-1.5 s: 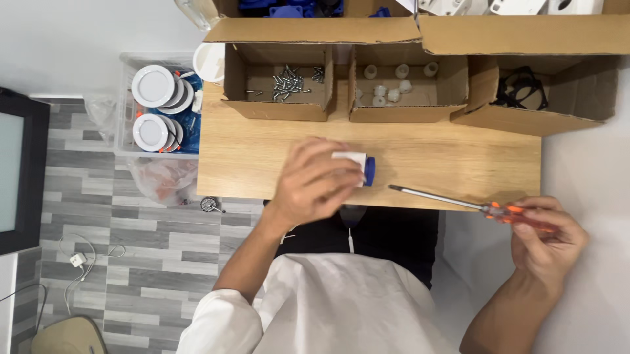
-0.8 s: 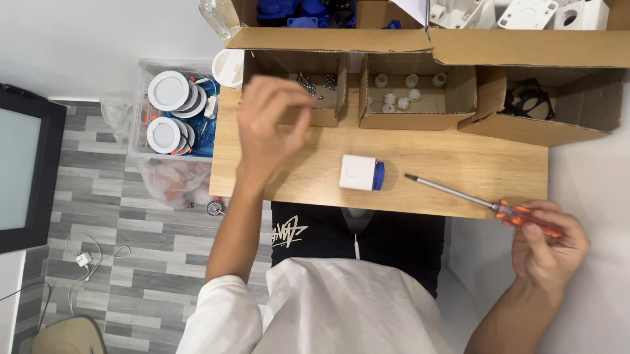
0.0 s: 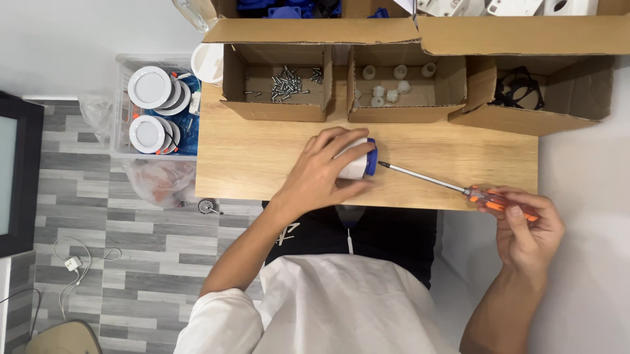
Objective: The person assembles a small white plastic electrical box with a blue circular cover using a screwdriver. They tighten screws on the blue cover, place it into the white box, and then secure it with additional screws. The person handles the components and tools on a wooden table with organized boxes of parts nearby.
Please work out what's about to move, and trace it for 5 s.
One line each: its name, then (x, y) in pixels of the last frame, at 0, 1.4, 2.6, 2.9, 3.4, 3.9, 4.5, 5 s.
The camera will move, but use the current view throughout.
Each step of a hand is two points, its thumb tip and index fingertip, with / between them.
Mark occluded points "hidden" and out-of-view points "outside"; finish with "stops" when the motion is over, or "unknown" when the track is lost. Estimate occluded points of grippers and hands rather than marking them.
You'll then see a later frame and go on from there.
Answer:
orange-handled screwdriver: (463, 191) (448, 198) (445, 194) (447, 192) (446, 191) stops
left hand: (373, 182)/(373, 146) (361, 177)/(373, 163) (362, 176)/(369, 166) (362, 175)/(369, 167) stops
right hand: (511, 207)/(510, 200) (498, 201)/(485, 201) (484, 199)/(482, 194) (478, 210)/(491, 207) (480, 203)/(485, 193) (483, 193)/(479, 191) (480, 196)/(477, 193) (487, 189)/(476, 194)

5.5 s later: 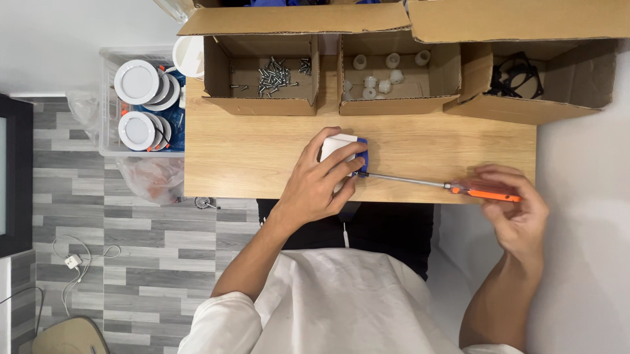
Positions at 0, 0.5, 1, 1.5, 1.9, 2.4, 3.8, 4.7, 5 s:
orange-handled screwdriver: (443, 185) (445, 184) (442, 185) (444, 189) (443, 193) (449, 198) (413, 133) stops
small metal screw: hidden hidden (355, 171) (356, 168) (355, 172) (354, 172) (352, 166) (366, 155) (366, 159)
left hand: (353, 173)/(361, 162) (352, 173)/(360, 163) (348, 174)/(358, 166) (352, 171)/(358, 168) (350, 174)/(352, 178) (352, 177)/(349, 182) (351, 172)/(357, 156) (359, 172)/(359, 152) (361, 166)/(365, 158)
right hand: (485, 197)/(487, 177) (474, 202)/(490, 188) (474, 205)/(486, 199) (476, 211)/(488, 219) (477, 221)/(488, 196) (480, 224)/(494, 229) (355, 169)/(354, 162) (366, 155)/(367, 158) (367, 153)/(367, 160)

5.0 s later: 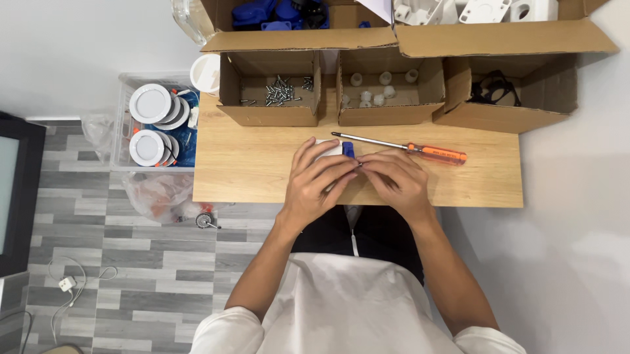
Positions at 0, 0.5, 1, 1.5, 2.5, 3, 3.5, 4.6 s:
white plastic electrical box: (329, 155) (327, 163) (327, 163) (322, 165) hidden hidden (314, 158) (314, 158)
blue socket with hinged round cover: (348, 155) (349, 162) (348, 163) (347, 166) (356, 173) (365, 167) (354, 167) (360, 206)
thin black rubber gasket: hidden hidden hidden hidden (353, 173) (362, 169) (499, 104) hidden
left hand: (355, 173)/(358, 165) (320, 130)/(317, 128) (335, 154)/(336, 139) (335, 158)/(341, 142) (351, 160)/(357, 156) (358, 168)/(361, 169) (506, 97)/(505, 94) (340, 222)/(329, 186)
right hand: (359, 160)/(360, 166) (359, 167)/(367, 168) (352, 176)/(360, 157) (343, 183)/(350, 141) (348, 185)/(360, 152) (353, 182)/(372, 146) (352, 178)/(369, 148) (343, 229)/(366, 192)

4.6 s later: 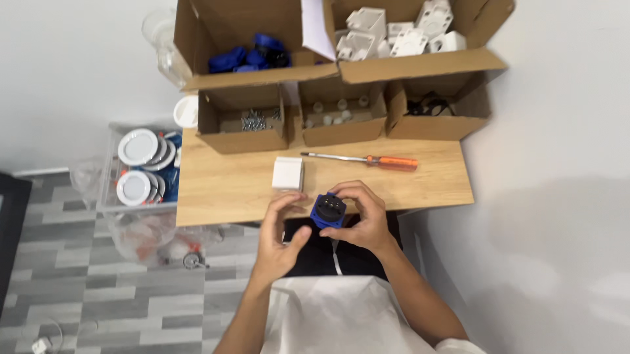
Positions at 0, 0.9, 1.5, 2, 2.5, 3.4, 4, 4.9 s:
orange-handled screwdriver: (361, 159) (368, 174) (343, 250) (341, 241) (346, 258) (345, 248) (337, 246) (342, 259)
blue socket with hinged round cover: (329, 210) (284, 213) (291, 203) (292, 204) (300, 204) (301, 209) (295, 207) (297, 211)
left hand: (311, 225)/(299, 194) (255, 207)/(288, 186) (266, 193)/(298, 185) (279, 199)/(296, 189) (286, 197)/(300, 187) (287, 198)/(307, 198) (279, 197)/(299, 194) (278, 201)/(302, 199)
right hand: (316, 233)/(334, 198) (367, 181)/(368, 170) (351, 267)/(344, 243) (347, 257)/(340, 237) (351, 267)/(342, 240) (349, 263)/(343, 241) (343, 260)/(333, 239) (348, 269)/(337, 245)

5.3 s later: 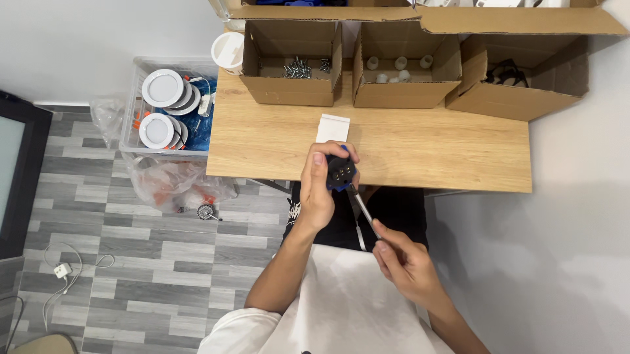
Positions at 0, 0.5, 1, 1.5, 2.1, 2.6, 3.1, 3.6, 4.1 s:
orange-handled screwdriver: (376, 231) (373, 225) (376, 224) (369, 230) (378, 227) (424, 243) (410, 252) (389, 238) (441, 179)
blue socket with hinged round cover: (340, 172) (343, 174) (350, 175) (344, 177) (324, 159) (344, 186) (353, 179) (371, 194) (381, 201)
left hand: (319, 155)/(343, 157) (322, 161)/(346, 160) (330, 165)/(353, 162) (324, 168)/(346, 165) (303, 158)/(323, 141) (352, 214)/(339, 166) (333, 192)/(350, 148) (355, 179)/(386, 169) (362, 176)/(399, 193)
right hand: (382, 248)/(375, 222) (377, 244)/(372, 221) (379, 240)/(374, 219) (372, 245)/(363, 222) (372, 242)/(376, 219) (395, 233)/(415, 257) (392, 226)/(402, 213) (367, 215)/(383, 182) (411, 163)/(405, 174)

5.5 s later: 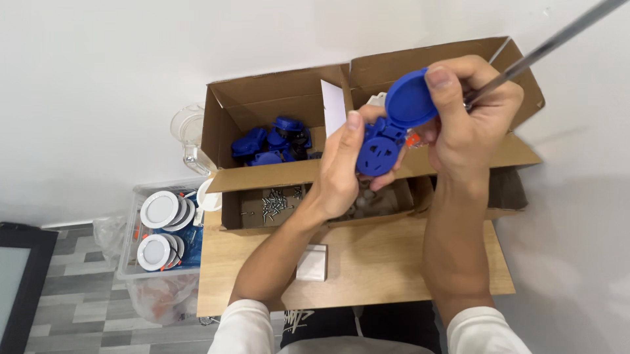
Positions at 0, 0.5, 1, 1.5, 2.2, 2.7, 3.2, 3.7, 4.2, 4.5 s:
orange-handled screwdriver: (482, 92) (482, 109) (446, 166) (428, 182) (416, 189) (413, 188) (429, 178) (470, 136) (400, 189) (378, 187)
blue socket with hinged round cover: (382, 150) (372, 151) (359, 152) (345, 154) (342, 155) (341, 153) (348, 151) (349, 159) (341, 149) (327, 136)
left hand: (354, 116)/(402, 123) (347, 117)/(397, 122) (312, 124)/(375, 115) (301, 135)/(365, 114) (303, 143)/(360, 113) (304, 142)/(358, 110) (307, 125)/(376, 126) (311, 121)/(374, 152) (302, 112)/(371, 125) (305, 120)/(354, 98)
right hand: (439, 66)/(428, 89) (444, 92)/(432, 101) (359, 197)/(388, 117) (344, 202)/(376, 130) (332, 204)/(366, 125) (333, 197)/(366, 126) (367, 184)/(382, 127) (435, 109)/(414, 113) (338, 188)/(367, 127) (319, 173)/(350, 129)

